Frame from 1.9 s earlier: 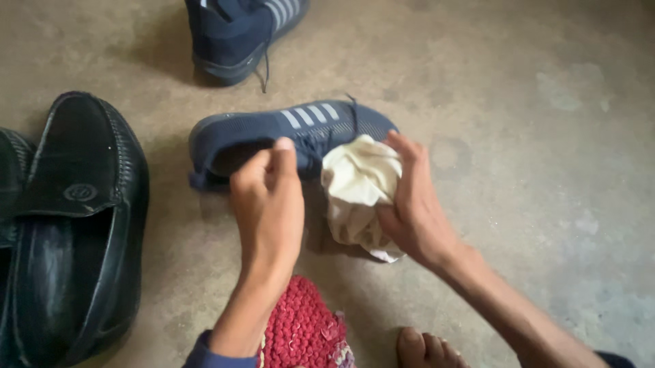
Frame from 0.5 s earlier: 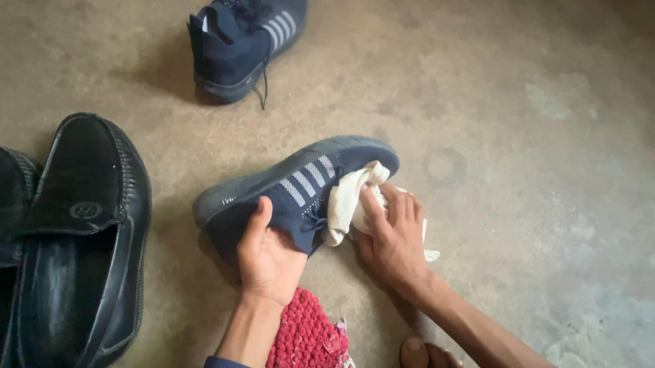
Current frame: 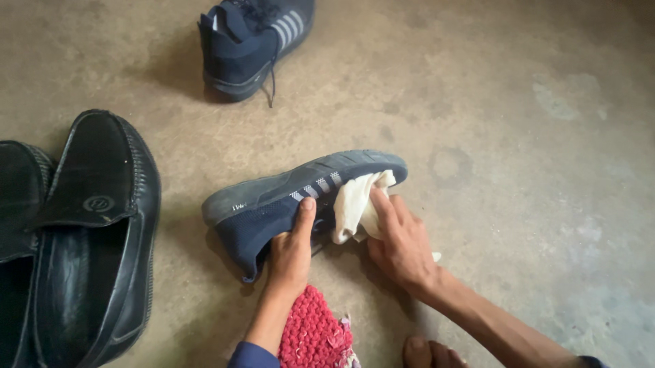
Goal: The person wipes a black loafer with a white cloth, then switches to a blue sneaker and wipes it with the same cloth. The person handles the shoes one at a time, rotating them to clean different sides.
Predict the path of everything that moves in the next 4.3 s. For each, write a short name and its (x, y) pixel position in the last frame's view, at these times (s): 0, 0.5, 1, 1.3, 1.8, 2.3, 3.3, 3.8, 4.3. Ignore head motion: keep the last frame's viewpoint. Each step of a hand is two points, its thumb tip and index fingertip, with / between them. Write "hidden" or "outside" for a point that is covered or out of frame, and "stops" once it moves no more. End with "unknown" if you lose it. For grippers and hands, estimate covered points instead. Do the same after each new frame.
blue sneaker with white stripes: (299, 202) (300, 205) (290, 206) (285, 206) (303, 200) (339, 186) (301, 152) (299, 148) (301, 153)
white cloth: (362, 206) (393, 144) (356, 169) (322, 176) (402, 175) (321, 192) (336, 213) (349, 206) (386, 183)
left hand: (306, 204)/(311, 195) (300, 209)/(306, 189) (294, 211)/(311, 196) (292, 208)/(312, 199) (303, 203)/(320, 192) (275, 210)/(300, 190) (303, 164)/(300, 176) (258, 190)/(261, 180) (366, 211)/(350, 194)
right hand: (375, 234)/(371, 186) (404, 160)/(392, 124) (342, 193)/(336, 153) (340, 207)/(314, 174) (403, 174)/(402, 148) (338, 240)/(301, 206) (346, 241)/(345, 206) (360, 225)/(384, 184) (375, 216)/(399, 180)

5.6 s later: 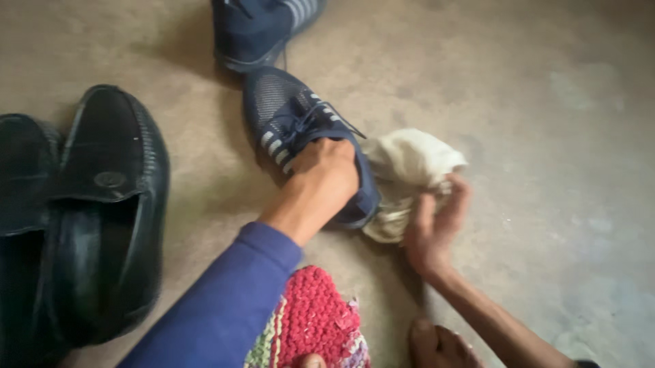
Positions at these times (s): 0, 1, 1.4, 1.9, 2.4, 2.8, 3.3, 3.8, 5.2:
white cloth: (407, 179) (490, 181) stops
left hand: (342, 166)/(343, 160) (312, 199)/(318, 190) (329, 189)/(331, 181) (341, 173)/(342, 169) (333, 191)/(333, 177) (317, 195)/(324, 186) (337, 177)/(339, 175) (340, 194)/(324, 178) (342, 175)/(344, 173)
right hand: (430, 198)/(445, 176) (334, 272)/(375, 185) (342, 239)/(363, 173) (345, 234)/(363, 175) (346, 235)/(362, 175) (334, 244)/(380, 175) (335, 240)/(376, 177) stops

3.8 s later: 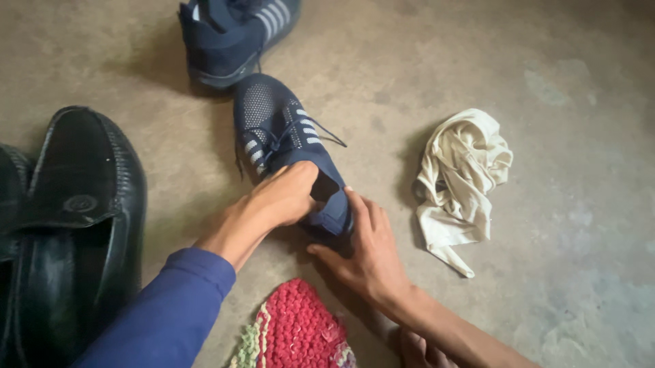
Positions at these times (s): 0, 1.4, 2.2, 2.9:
left hand: (323, 203)/(307, 187) (324, 184)/(326, 182) (322, 200)/(324, 191) (302, 203)/(314, 191)

